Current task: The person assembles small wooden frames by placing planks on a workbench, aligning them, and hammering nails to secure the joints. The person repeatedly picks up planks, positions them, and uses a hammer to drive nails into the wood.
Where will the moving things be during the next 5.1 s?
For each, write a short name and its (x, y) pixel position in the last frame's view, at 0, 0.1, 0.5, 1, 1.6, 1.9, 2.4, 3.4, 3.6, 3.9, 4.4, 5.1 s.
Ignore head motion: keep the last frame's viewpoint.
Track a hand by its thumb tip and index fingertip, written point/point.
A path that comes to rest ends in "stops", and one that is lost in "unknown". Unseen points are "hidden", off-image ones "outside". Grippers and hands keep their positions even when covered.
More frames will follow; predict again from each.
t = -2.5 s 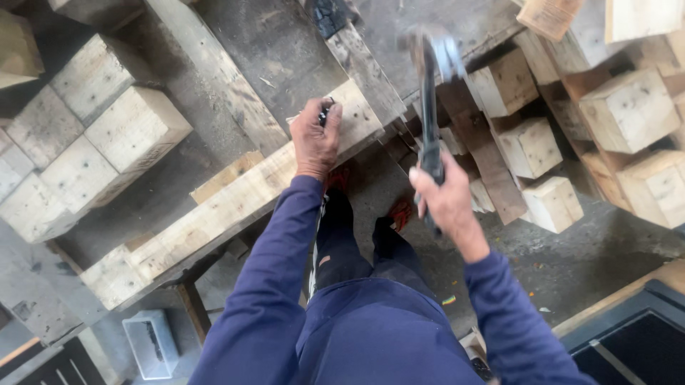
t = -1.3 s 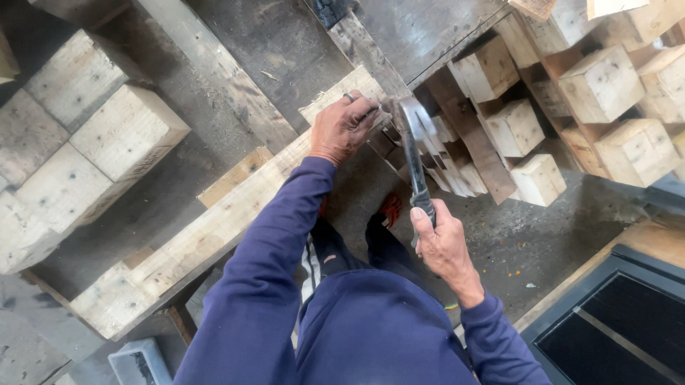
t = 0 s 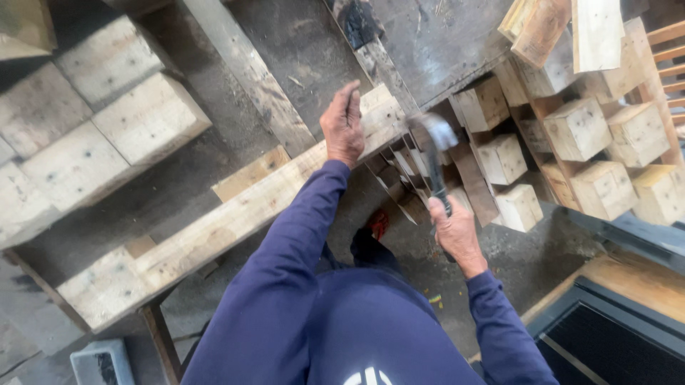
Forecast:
claw hammer with black handle: (437, 176) (480, 169) (556, 256) (635, 282) (405, 181) (416, 186) (413, 185) (584, 221) (406, 180) (603, 244) (607, 200) (385, 183)
bunch of dark nails: (349, 111) (348, 109) (344, 104) (347, 99) (336, 101) (333, 146) (336, 131) (303, 123) (289, 120) (295, 117) (292, 111) (298, 111)
left hand: (358, 91)/(358, 79) (357, 88)/(354, 72) (350, 94)/(343, 69) (359, 86)/(353, 77) (357, 81)/(351, 88) (331, 115)/(324, 122) (356, 122)/(348, 117) (311, 109)/(295, 88) (292, 107)/(284, 96) (297, 106)/(290, 101) (294, 106)/(290, 99) (297, 98)/(290, 80)
right hand: (435, 198)/(437, 207) (472, 200)/(465, 203) (504, 243)/(491, 229) (528, 259)/(513, 222) (398, 202)/(398, 212) (413, 211)/(410, 218) (412, 211)/(413, 219) (462, 240)/(454, 221) (416, 195)/(417, 199) (578, 247)/(547, 209) (643, 237)/(599, 205) (392, 203)/(393, 211)

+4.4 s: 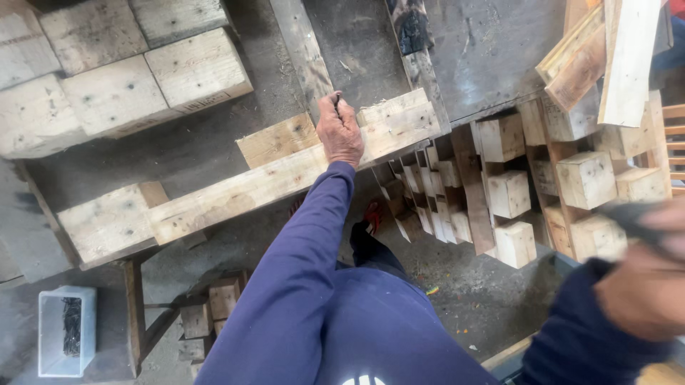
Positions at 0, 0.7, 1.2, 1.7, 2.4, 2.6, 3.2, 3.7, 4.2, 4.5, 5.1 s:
claw hammer with black handle: (648, 222) (410, 187) (304, 72) (279, 96) stops
pale wooden block: (109, 221) (109, 221) (109, 221) (109, 221) (147, 193) (172, 187) (179, 187) (174, 185) (171, 185) (183, 179) (183, 178)
bunch of dark nails: (336, 101) (342, 101) hidden hidden hidden hidden hidden hidden hidden hidden (145, 229)
left hand: (340, 97)/(338, 89) (345, 89)/(343, 71) (150, 200)/(172, 208) (85, 226)/(88, 218) (149, 219)/(151, 207) (163, 218)/(164, 203) (196, 236)/(165, 204) (195, 231)/(161, 187) (181, 223)/(158, 189) (180, 225)/(161, 187) (162, 216)/(164, 215)
right hand: (666, 270)/(626, 236) (409, 210)/(406, 219) (337, 102)/(346, 78) (267, 226)/(253, 215) (174, 224)/(183, 160) (210, 208)/(204, 167) (220, 203)/(218, 155) (205, 213)/(195, 164) (200, 229)/(196, 154) (220, 213)/(197, 164) (213, 221)/(213, 148)

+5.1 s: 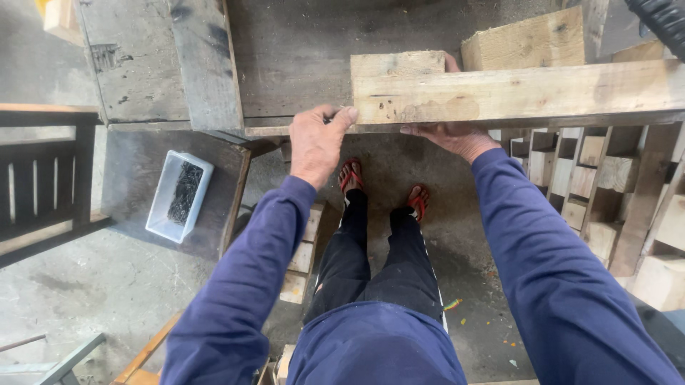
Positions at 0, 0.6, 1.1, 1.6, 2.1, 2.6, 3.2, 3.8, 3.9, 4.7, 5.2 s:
claw hammer with black handle: (661, 19) (661, 19) (661, 19) (661, 19) (661, 19) outside (567, 135) (488, 169) (506, 174) (509, 164) (500, 164)
pale wooden block: (398, 70) (397, 70) (400, 69) (411, 56) stops
bunch of dark nails: (327, 119) (337, 124) (337, 126) (336, 126) (403, 148) (433, 114) (390, 108) (422, 83) (424, 85) (370, 47) (376, 41)
left hand: (356, 109)/(347, 110) (357, 116)/(358, 113) (359, 118)/(354, 113) (357, 121)/(353, 119) (395, 124)/(408, 107) (427, 92)/(429, 84) (402, 72)/(400, 75) (445, 83)/(445, 74) (446, 85)/(446, 76) (379, 18)/(374, 15) (383, 25)/(375, 18)
right hand: (392, 136)/(431, 47) (391, 135)/(432, 41) (388, 126)/(403, 52) (393, 125)/(401, 72) (552, 89)/(562, 67) (624, 17)/outside (540, 183)/(532, 179) (478, 210)/(472, 214) (487, 218)/(482, 218) (507, 201)/(509, 207) (511, 205)/(520, 207)

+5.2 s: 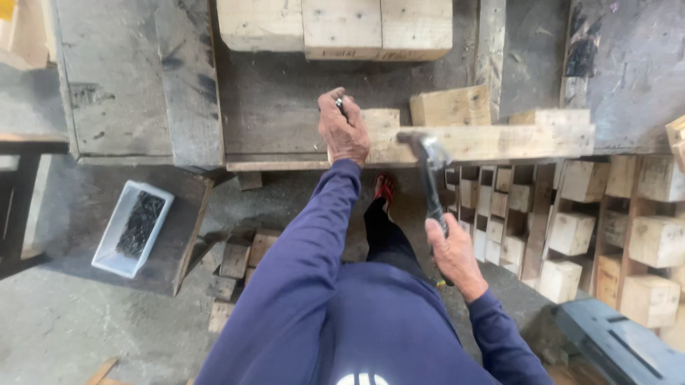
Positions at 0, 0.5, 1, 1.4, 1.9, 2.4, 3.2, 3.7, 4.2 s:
claw hammer with black handle: (432, 198) (482, 226) (426, 192) (503, 209) (424, 196) (421, 200) (408, 199) (393, 199) (398, 191)
bunch of dark nails: (340, 105) (337, 101) (339, 104) (327, 100) (312, 126) (320, 148) (331, 145) (337, 150) (310, 152)
left hand: (346, 94)/(339, 88) (346, 88)/(345, 82) (344, 87)/(335, 67) (336, 87)/(336, 82) (302, 107)/(304, 94) (309, 131)/(312, 128) (345, 138)/(339, 131) (350, 144)/(347, 131) (330, 160)/(315, 115)
right hand: (442, 228)/(448, 229) (467, 232)/(466, 226) (424, 212)/(422, 223) (451, 228)/(448, 221) (416, 222)/(413, 229) (414, 220)/(409, 229) (404, 224)/(403, 232) (400, 229)/(404, 234) (416, 222)/(421, 226)

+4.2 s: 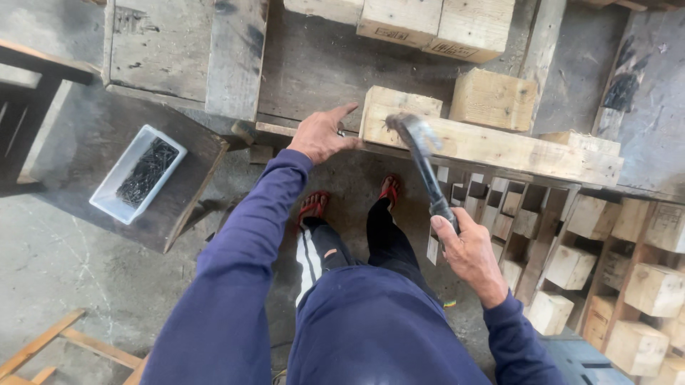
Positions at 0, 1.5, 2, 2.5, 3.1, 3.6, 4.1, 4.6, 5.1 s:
claw hammer with black handle: (431, 184) hidden (618, 201) (431, 190) (634, 113) (682, 97) stops
long pale wooden plank: (490, 148) (490, 148) (490, 148) (490, 148) (490, 148) (496, 154) (507, 123) (498, 146) (492, 163)
pale wooden block: (405, 103) (405, 103) (405, 103) (405, 103) (405, 103) (405, 103) (394, 89) (395, 102) (385, 118)
tan wooden block: (495, 101) (495, 101) (495, 101) (495, 101) (495, 101) (495, 101) (501, 93) (491, 160) (476, 141)
pale wooden block: (583, 143) (583, 143) (583, 143) (583, 143) (583, 143) (583, 143) (601, 141) (588, 139) (578, 153)
left hand: (361, 145)/(355, 96) (360, 147)/(367, 85) (364, 149)/(368, 85) (365, 149)/(362, 86) (453, 170)/(447, 128) (444, 169)/(446, 122) (462, 138)/(446, 105) (444, 161)/(438, 119) (434, 188)/(436, 135)
right hand: (439, 221)/(441, 227) (629, 309)/(588, 276) (539, 240)/(517, 213) (419, 219)/(418, 227) (590, 150)/(599, 149) (504, 215)/(507, 201) (468, 143)/(522, 92) (470, 181)/(502, 129) (452, 193)/(481, 147)

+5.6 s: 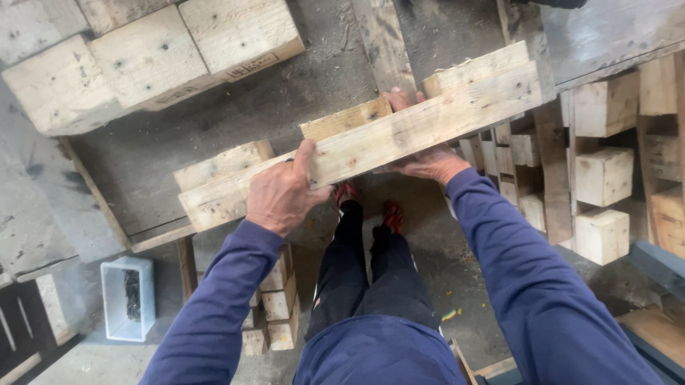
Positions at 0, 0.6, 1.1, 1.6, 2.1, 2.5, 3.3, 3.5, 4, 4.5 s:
long pale wooden plank: (366, 148) (359, 147) (361, 141) (361, 141) (361, 141) (353, 148) (353, 146) (353, 146) (349, 148) (345, 149)
bunch of dark nails: hidden hidden (245, 133) (254, 122) (270, 123) (262, 129) (248, 140) (253, 141) (267, 141) (263, 145)
left hand: (330, 189)/(311, 142) (327, 179)/(308, 134) (270, 119)/(240, 112) (260, 119)/(262, 117) (277, 121)/(272, 109) (323, 175)/(294, 152) (259, 134)/(246, 123) (262, 134)/(255, 129) (280, 136)/(267, 140) (281, 142)/(266, 139)
right hand: (371, 169)/(376, 105) (382, 178)/(391, 105) (384, 165)/(409, 125) (295, 215)/(297, 182) (278, 192)/(296, 189) (277, 201)/(289, 179) (284, 203)/(280, 160) (301, 220)/(295, 179) (385, 175)/(416, 131) (371, 175)/(411, 151)

